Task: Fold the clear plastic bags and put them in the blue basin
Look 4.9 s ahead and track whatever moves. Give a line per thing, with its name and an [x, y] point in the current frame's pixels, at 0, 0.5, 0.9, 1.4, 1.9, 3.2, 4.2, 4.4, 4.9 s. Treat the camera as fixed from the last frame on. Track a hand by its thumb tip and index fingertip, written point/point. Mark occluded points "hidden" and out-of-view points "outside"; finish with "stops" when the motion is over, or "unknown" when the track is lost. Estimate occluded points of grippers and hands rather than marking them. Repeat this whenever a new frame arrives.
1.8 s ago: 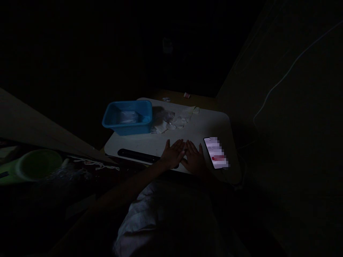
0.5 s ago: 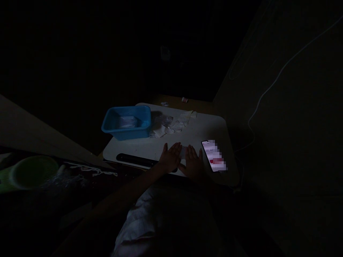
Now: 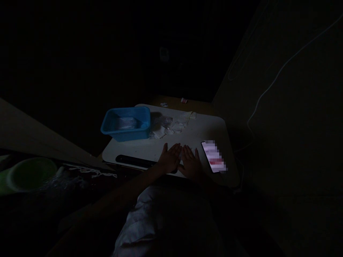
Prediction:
small folded clear plastic bag: [182, 153] [183, 154] [181, 154] [182, 154] [182, 153] [182, 152] [183, 152] [182, 151] [178, 146]
left hand: [180, 158]/[182, 149] [179, 158]/[182, 148] [179, 158]/[183, 148] [179, 158]/[180, 147] [179, 158]/[180, 146] [178, 161]/[184, 155] [180, 156]/[182, 155] [178, 153]/[182, 152] [174, 145]/[171, 147]
right hand: [177, 163]/[182, 149] [179, 162]/[186, 150] [178, 163]/[182, 149] [177, 163]/[185, 149] [178, 162]/[185, 149] [177, 163]/[185, 149] [182, 161]/[187, 148] [186, 156]/[184, 153] [185, 146]/[183, 149]

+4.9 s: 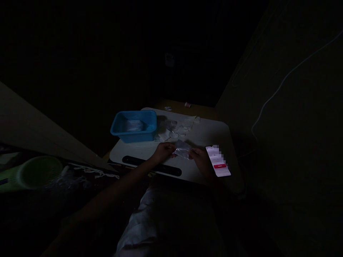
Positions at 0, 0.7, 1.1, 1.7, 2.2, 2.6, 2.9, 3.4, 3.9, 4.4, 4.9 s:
small folded clear plastic bag: [182, 149] [134, 114] [130, 125] [136, 127] [137, 128] [135, 130] [134, 129] [133, 125] stops
crumpled clear plastic bag: [177, 130] [177, 130] [177, 130] [177, 130] [177, 130] [177, 130] [177, 130] [177, 130] [176, 135] [179, 136] [182, 146]
left hand: [178, 148]/[175, 150] [127, 116]/[127, 115] [122, 123]/[126, 123] [129, 125]/[131, 127] [132, 126]/[133, 127] [131, 126]/[132, 128] [129, 124]/[131, 126] [160, 140]/[166, 135] [166, 145]/[169, 138] [168, 147]/[166, 149] [173, 158]/[179, 156]
right hand: [189, 150]/[187, 152] [145, 115]/[147, 119] [140, 125]/[140, 125] [142, 123]/[144, 123] [146, 126]/[147, 124] [140, 131]/[141, 128] [143, 124]/[142, 121] [169, 143]/[166, 142] [177, 147]/[175, 142] [191, 140]/[190, 141] [189, 153]/[183, 151]

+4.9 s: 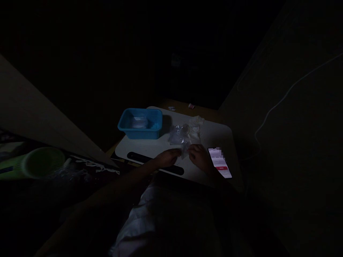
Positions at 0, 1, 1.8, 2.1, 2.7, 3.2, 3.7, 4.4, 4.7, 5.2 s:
crumpled clear plastic bag: [185, 146] [195, 159] [195, 165] [193, 159] [196, 153] [193, 150] [192, 150] [192, 156] [191, 156] [190, 157]
left hand: [176, 157]/[182, 156] [184, 163]/[182, 163] [192, 163]/[196, 157] [186, 159]/[189, 147] [181, 153]/[187, 148] [185, 166]/[186, 157] [187, 163]/[189, 157] [186, 160]/[189, 155] [185, 164]/[184, 151] [187, 166]/[185, 152]
right hand: [191, 154]/[186, 151] [211, 161]/[207, 160] [200, 172]/[197, 166] [205, 171]/[201, 170] [210, 159]/[203, 157] [202, 158]/[199, 153] [195, 164]/[191, 159] [193, 168]/[190, 160] [192, 171]/[193, 159] [193, 160]/[189, 154]

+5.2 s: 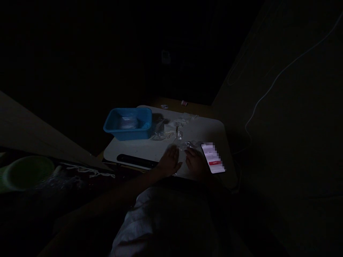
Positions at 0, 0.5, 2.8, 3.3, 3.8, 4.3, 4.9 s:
crumpled clear plastic bag: [184, 155] [182, 154] [180, 152] [176, 153] [175, 154] [175, 154] [177, 156]
left hand: [182, 163]/[178, 150] [181, 166]/[182, 153] [180, 158]/[178, 147] [180, 159]/[181, 148] [182, 162]/[181, 151] [181, 160]/[181, 149] [182, 165]/[185, 154]
right hand: [187, 157]/[183, 151] [188, 148]/[185, 142] unknown

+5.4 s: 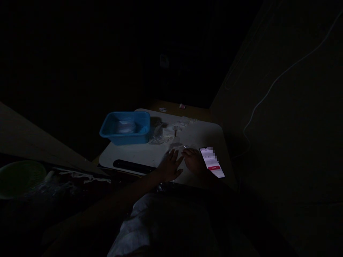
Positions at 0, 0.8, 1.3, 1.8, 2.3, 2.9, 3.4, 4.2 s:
right hand: [186, 158]/[181, 154] [189, 145]/[188, 147] [190, 148]/[189, 149] [191, 150]/[189, 148] [190, 146]/[189, 147] [188, 145]/[188, 147] [190, 139]/[190, 142] [186, 155]/[181, 149]

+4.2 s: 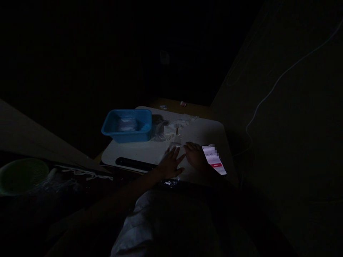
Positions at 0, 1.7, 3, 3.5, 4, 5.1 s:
crumpled clear plastic bag: [178, 159] [178, 158] [178, 159] [178, 159] [176, 159] [170, 157]
right hand: [187, 153]/[183, 147] [190, 134]/[191, 135] [186, 152]/[182, 147] [191, 148]/[187, 142] [189, 158]/[185, 152] [183, 163]/[180, 156]

